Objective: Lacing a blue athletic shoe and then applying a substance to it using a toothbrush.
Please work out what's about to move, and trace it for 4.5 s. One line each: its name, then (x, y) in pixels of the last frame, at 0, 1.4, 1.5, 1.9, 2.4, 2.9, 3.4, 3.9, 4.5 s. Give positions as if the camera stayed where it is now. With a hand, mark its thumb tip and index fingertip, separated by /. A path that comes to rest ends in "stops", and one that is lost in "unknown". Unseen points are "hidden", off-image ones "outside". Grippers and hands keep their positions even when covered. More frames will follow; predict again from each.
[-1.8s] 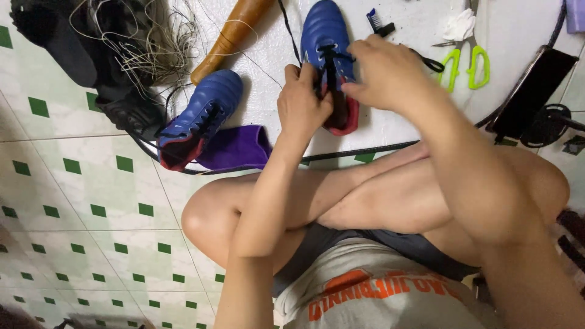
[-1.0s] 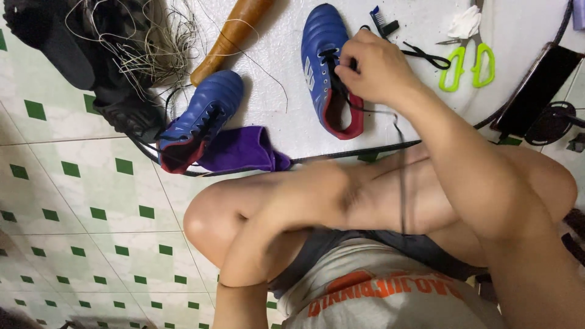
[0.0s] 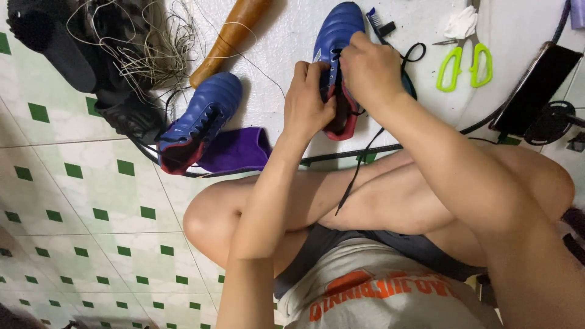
blue athletic shoe with red lining: (337, 69) (325, 71) stops
black shoelace: (336, 66) (354, 84) (356, 81) (328, 64) (327, 65) (373, 84) (395, 72) (397, 63) (400, 53)
left hand: (329, 97)/(325, 65) (311, 96)/(308, 76) (315, 92)/(312, 72) (314, 93)/(313, 75) (316, 91)/(313, 76) (312, 91)/(310, 77) (311, 92)/(310, 76) (315, 95)/(310, 75) (315, 93)/(311, 64)
right hand: (346, 58)/(349, 60) (364, 68)/(391, 89) (368, 50)/(380, 52) (342, 56)/(343, 63) (339, 79)/(356, 83) (408, 107)/(400, 111) (489, 100)/(451, 100) unknown

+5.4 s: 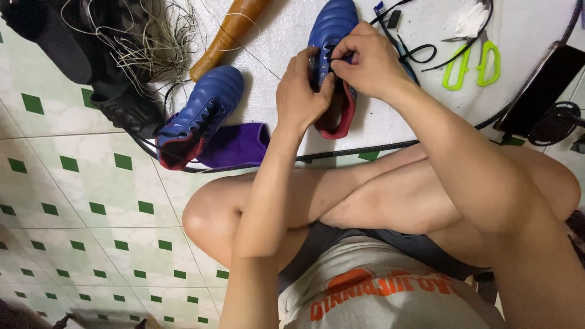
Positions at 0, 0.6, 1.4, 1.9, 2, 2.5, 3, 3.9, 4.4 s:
blue athletic shoe with red lining: (333, 68) (343, 69) (339, 71) (343, 69) (343, 69) (344, 75) (345, 86) stops
black shoelace: (407, 50) (413, 51) (392, 31) (414, 6) (416, 6) (409, 32) (405, 36) (404, 24) (368, 79)
left hand: (330, 77)/(314, 49) (331, 85)/(329, 58) (322, 87)/(329, 73) (339, 81)/(322, 57) (339, 82)/(321, 56) (341, 88)/(326, 57) (341, 94)/(328, 64) (334, 89)/(324, 62) (334, 90)/(328, 66)
right hand: (338, 64)/(339, 61) (351, 44)/(346, 50) (504, 36)/(508, 1) (354, 48)/(347, 46) (351, 51)/(345, 46) (351, 58)/(351, 56) (348, 68)/(358, 74) (359, 74)/(360, 81) (386, 91)/(378, 96)

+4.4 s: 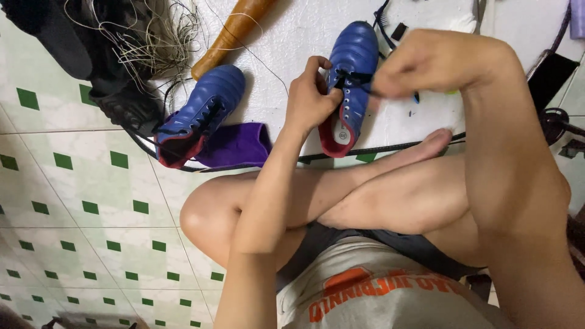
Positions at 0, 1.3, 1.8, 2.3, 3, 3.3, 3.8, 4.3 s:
blue athletic shoe with red lining: (347, 88) (338, 86) (340, 90) (342, 91) (338, 88) (331, 84) stops
black shoelace: (367, 80) (377, 89) (402, 114) (406, 118) (380, 84) (387, 64) (400, 51) (396, 53)
left hand: (333, 92)/(327, 68) (321, 92)/(320, 80) (318, 91)/(320, 78) (325, 93)/(323, 81) (320, 92)/(313, 82) (315, 88)/(305, 78) (321, 85)/(320, 65) (317, 80)/(317, 83)
right hand: (385, 93)/(376, 97) (462, 145)/(445, 141) (510, 193)/(517, 164) (521, 241)/(550, 212) (514, 89)/(485, 101) (525, 60)/(484, 64) (340, 83)/(355, 63) (337, 100)/(355, 68)

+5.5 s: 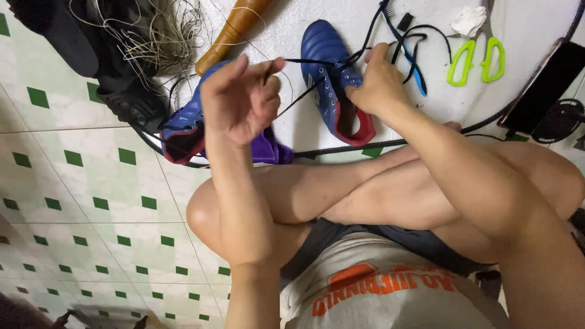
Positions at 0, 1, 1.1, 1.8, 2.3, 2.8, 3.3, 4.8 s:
blue athletic shoe with red lining: (335, 82) (334, 83) (332, 85) (329, 75) (358, 54) (331, 66) (331, 78) (329, 63)
black shoelace: (324, 66) (260, 111) (255, 104) (264, 62) (255, 71) (262, 67) stops
left hand: (239, 60)/(279, 65) (6, 317)/(16, 304) (13, 271)/(27, 253) (313, 62)/(311, 61) (186, 114)/(186, 108) (326, 108)/(302, 62) (289, 104)/(296, 86) (317, 67)/(319, 79)
right hand: (352, 87)/(374, 58) (351, 88)/(370, 61) (349, 89)/(370, 59) (353, 73)/(353, 68) (383, 54)/(388, 44) (362, 77)/(365, 73) (371, 76)/(367, 73) unknown

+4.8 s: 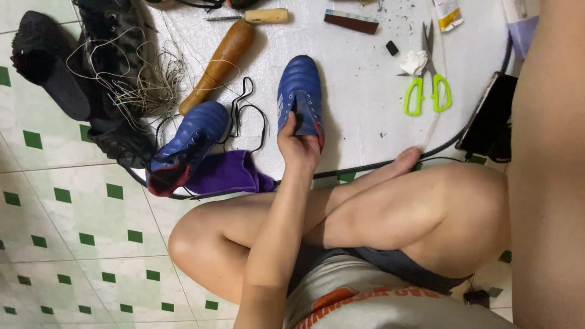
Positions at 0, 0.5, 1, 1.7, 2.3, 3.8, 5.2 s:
blue athletic shoe with red lining: (300, 101) (306, 84) (297, 93) (300, 85) (299, 87) (295, 85) (251, 81)
blue, black and white toothbrush: hidden hidden hidden (315, 105) (299, 135) (313, 89) (298, 124)
left hand: (290, 105)/(293, 114) (281, 93)/(296, 104) (250, 103)/(283, 109) (246, 105)/(286, 93) (234, 110)/(283, 99) (297, 141)/(297, 112) (250, 114)/(246, 100)

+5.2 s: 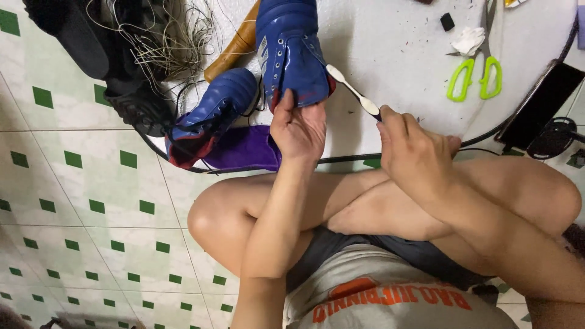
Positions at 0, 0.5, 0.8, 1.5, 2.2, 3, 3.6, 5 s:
blue athletic shoe with red lining: (292, 50) (306, 47) (326, 52) (320, 52) (313, 55) (319, 54) (327, 51) (347, 52)
blue, black and white toothbrush: (369, 107) (348, 95) (351, 80) (362, 107) (370, 84) (372, 66) (352, 100) (365, 84)
left hand: (287, 89)/(285, 72) (293, 90)/(299, 73) (301, 93)/(308, 81) (290, 91)/(310, 67) (280, 87)/(303, 65) (283, 84)/(300, 74) (285, 83)/(302, 81) (312, 88)/(329, 112)
right hand: (383, 124)/(384, 108) (356, 121)/(361, 115) (360, 113)/(366, 114) (394, 109)/(379, 96) (402, 90)/(382, 85) (402, 86)/(391, 87) (390, 98)/(383, 108) (399, 89)/(390, 89)

